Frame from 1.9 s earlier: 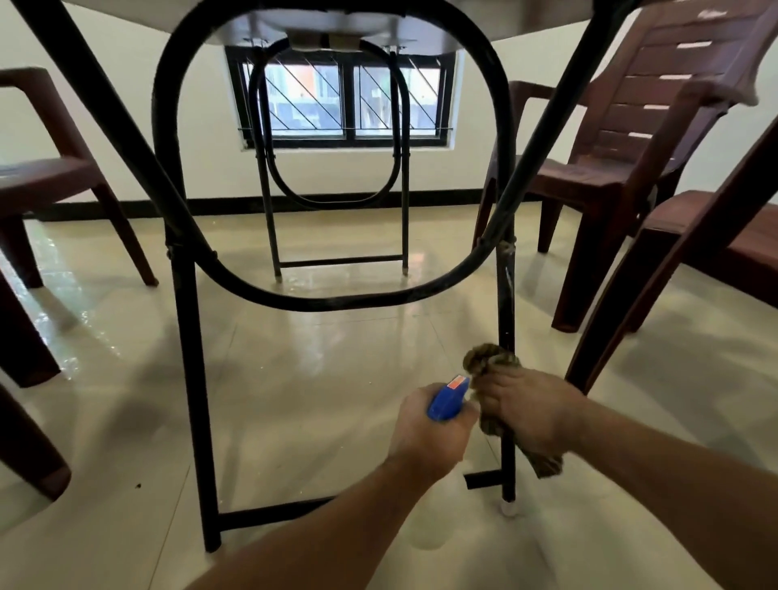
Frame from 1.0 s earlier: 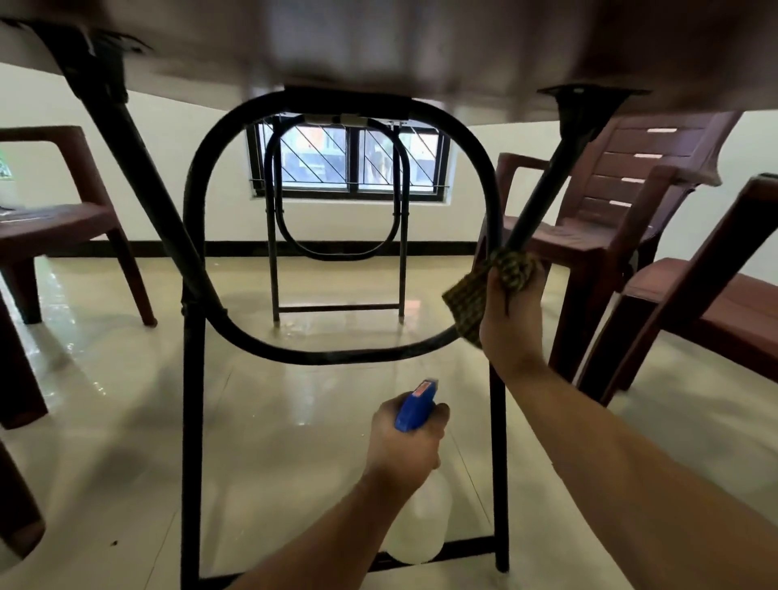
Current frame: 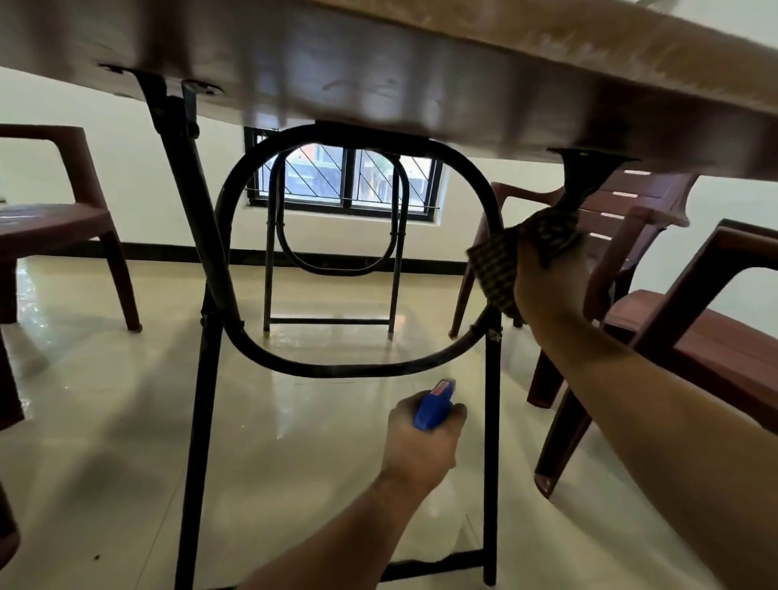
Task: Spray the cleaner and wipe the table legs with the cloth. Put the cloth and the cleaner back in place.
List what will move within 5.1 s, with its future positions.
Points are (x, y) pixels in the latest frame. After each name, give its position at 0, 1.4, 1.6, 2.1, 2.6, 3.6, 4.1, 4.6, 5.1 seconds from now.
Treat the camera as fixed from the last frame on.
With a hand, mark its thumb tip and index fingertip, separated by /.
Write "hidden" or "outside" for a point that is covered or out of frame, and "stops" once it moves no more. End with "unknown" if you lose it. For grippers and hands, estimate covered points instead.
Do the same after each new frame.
spray bottle with blue nozzle: (430, 432) (398, 492) (405, 492) (411, 504) (418, 535) hidden hidden hidden hidden
green checked cloth: (520, 253) (501, 347) (480, 430) (485, 420) outside hidden hidden hidden hidden
left hand: (464, 406)/(453, 401) (429, 429)/(423, 427) (434, 429)/(431, 430) (438, 440)/(434, 446) (447, 515)/(430, 530) unknown
right hand: (527, 229)/(548, 230) (478, 367)/(509, 312) (480, 435)/(511, 384) (473, 415)/(495, 413) (503, 520)/outside unknown

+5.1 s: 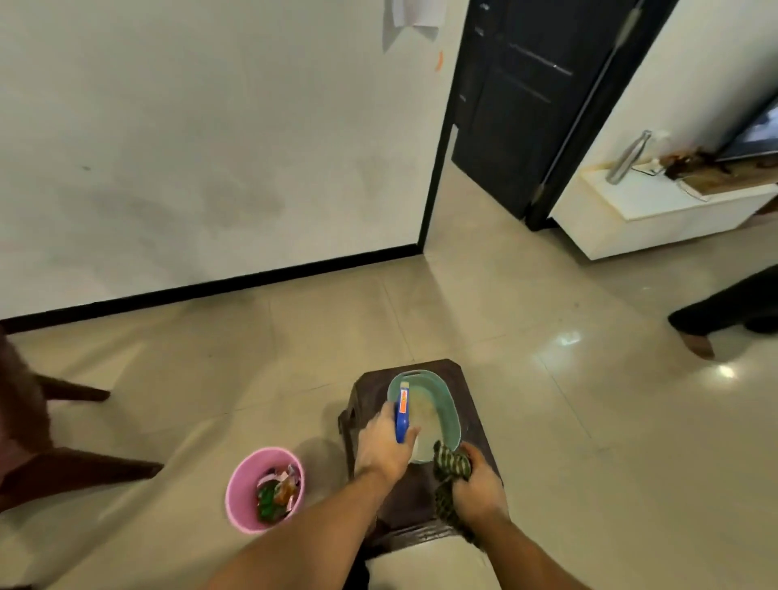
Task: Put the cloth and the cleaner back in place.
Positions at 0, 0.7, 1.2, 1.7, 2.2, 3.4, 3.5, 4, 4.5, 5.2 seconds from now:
spray bottle with blue nozzle: (402, 422) (431, 386) (428, 389) (436, 384) stops
green checked cloth: (450, 480) (453, 430) (458, 429) (474, 422) (459, 421) (455, 449) (449, 454) (460, 413) (466, 417) (460, 406)
left hand: (419, 423)/(404, 414) (430, 399)/(427, 377) (435, 407)/(425, 381) (443, 394)/(450, 404) (427, 393)/(434, 396) (461, 419)/(452, 419) (464, 409)/(454, 409) (458, 399)/(447, 398) (463, 397)/(446, 390) (425, 406)/(412, 414)
right hand: (461, 483)/(455, 448) (461, 438)/(436, 414) (471, 435)/(445, 415) (485, 403)/(464, 409) (467, 416)/(460, 415) (474, 416)/(463, 422) (471, 433)/(463, 426) (486, 426)/(497, 426) (480, 438)/(485, 438) (492, 370)/(493, 381)

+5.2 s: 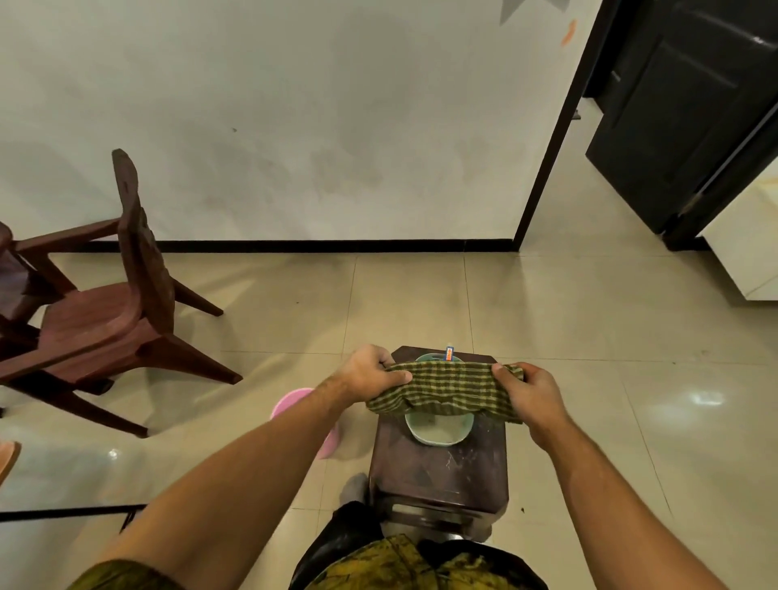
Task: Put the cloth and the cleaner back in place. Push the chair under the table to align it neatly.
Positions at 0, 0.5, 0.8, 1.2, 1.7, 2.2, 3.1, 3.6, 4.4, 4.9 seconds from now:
green checked cloth: (447, 389) (431, 389) (423, 404) (428, 400) (439, 413) (444, 409) (435, 420) (438, 426) stops
left hand: (412, 378)/(396, 380) (433, 375)/(430, 391) (416, 383)/(422, 386) (423, 368)/(428, 372) (430, 383)/(436, 379) (424, 394)/(431, 388) (411, 460)/(426, 426) (411, 452)/(408, 415) outside outside
right hand: (495, 364)/(493, 377) (421, 418)/(412, 393) (461, 389)/(472, 358) (440, 403)/(438, 382) (463, 388)/(456, 385) (460, 401)/(450, 397) (470, 457)/(451, 428) (438, 441)/(434, 414) outside outside

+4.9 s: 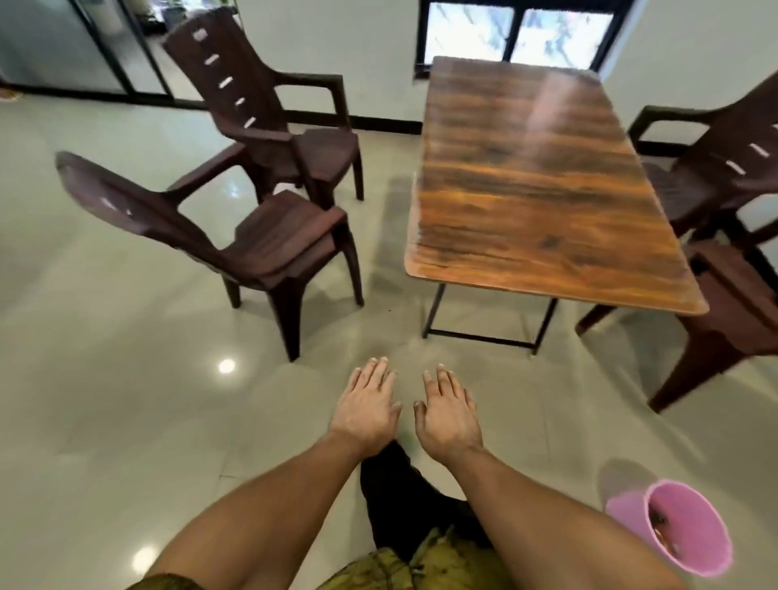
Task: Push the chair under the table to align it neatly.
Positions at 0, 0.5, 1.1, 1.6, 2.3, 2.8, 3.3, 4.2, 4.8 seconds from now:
maroon plastic armchair: (249, 237) (249, 237) (253, 240) (243, 241) (264, 223) (285, 239) (321, 234) (343, 231) (349, 232)
left hand: (399, 397)/(391, 362) (266, 277)/(258, 261) (143, 185)/(149, 189) (97, 180)/(89, 191) (124, 155)/(124, 162) (159, 134)/(162, 143) (203, 130)/(205, 137) (223, 118)/(234, 130) (229, 122)/(240, 130)
right hand: (420, 397)/(428, 367) (284, 283)/(292, 264) (135, 194)/(159, 198) (72, 195)/(128, 218) (117, 175)/(152, 197) (116, 139)/(145, 176) (169, 136)/(192, 169) (208, 152)/(225, 151) (213, 146)/(229, 144)

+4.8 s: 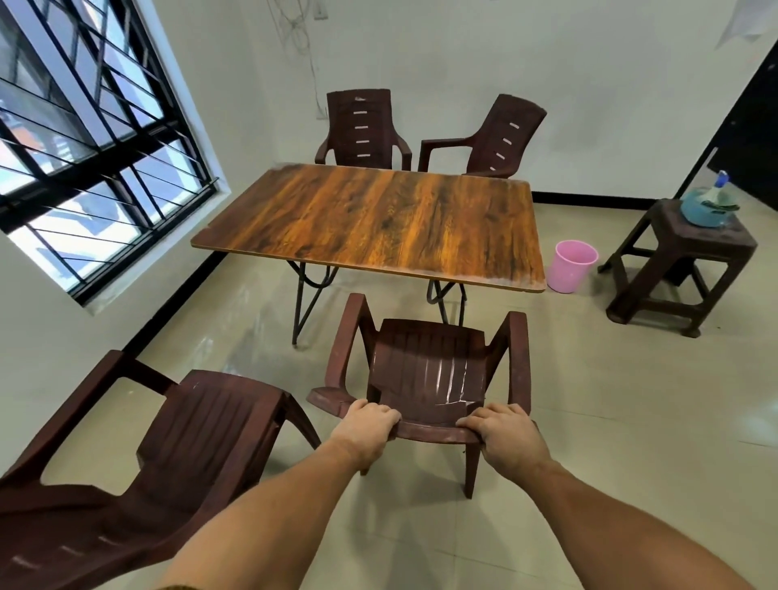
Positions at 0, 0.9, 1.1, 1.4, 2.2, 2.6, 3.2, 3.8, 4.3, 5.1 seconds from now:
maroon plastic armchair: (425, 375) (436, 384) stops
maroon plastic armchair: (164, 474) (164, 474) (164, 474) (174, 459) (189, 459) (190, 452) (251, 374) (261, 361) stops
left hand: (377, 438)/(399, 417) (276, 460)/(271, 414) (111, 522)/(115, 486) outside outside outside (101, 375)/(86, 395) (136, 358)/(129, 371) (189, 382)/(190, 377) (216, 366)/(217, 367)
right hand: (472, 429)/(455, 414) (270, 475)/(297, 411) (92, 548)/(131, 480) outside outside outside (77, 405)/(146, 396) (121, 376)/(167, 374) (269, 378)/(306, 364) (331, 398)/(335, 389)

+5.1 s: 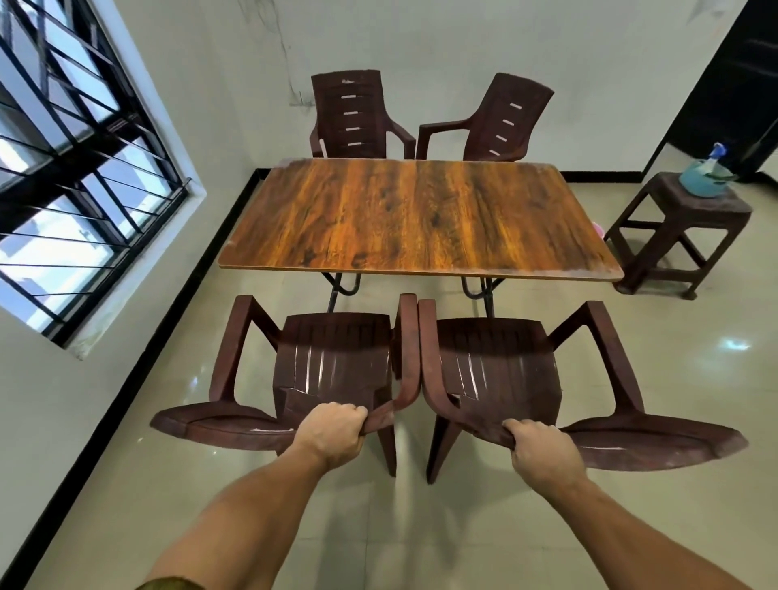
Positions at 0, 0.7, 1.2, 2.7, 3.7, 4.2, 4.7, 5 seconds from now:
left hand: (363, 423)/(358, 422) (361, 435)/(356, 431) (362, 435)/(355, 431) (290, 382)/(277, 379) (148, 295)/(166, 280) (208, 246)/(233, 235) (242, 185)/(262, 184) (263, 157)/(280, 156)
right hand: (517, 439)/(505, 426) (512, 431)/(501, 421) (509, 432)/(494, 420) (293, 372)/(313, 346) (189, 298)/(213, 290) (207, 234)/(232, 237) (237, 171)/(259, 181) (264, 155)/(280, 157)

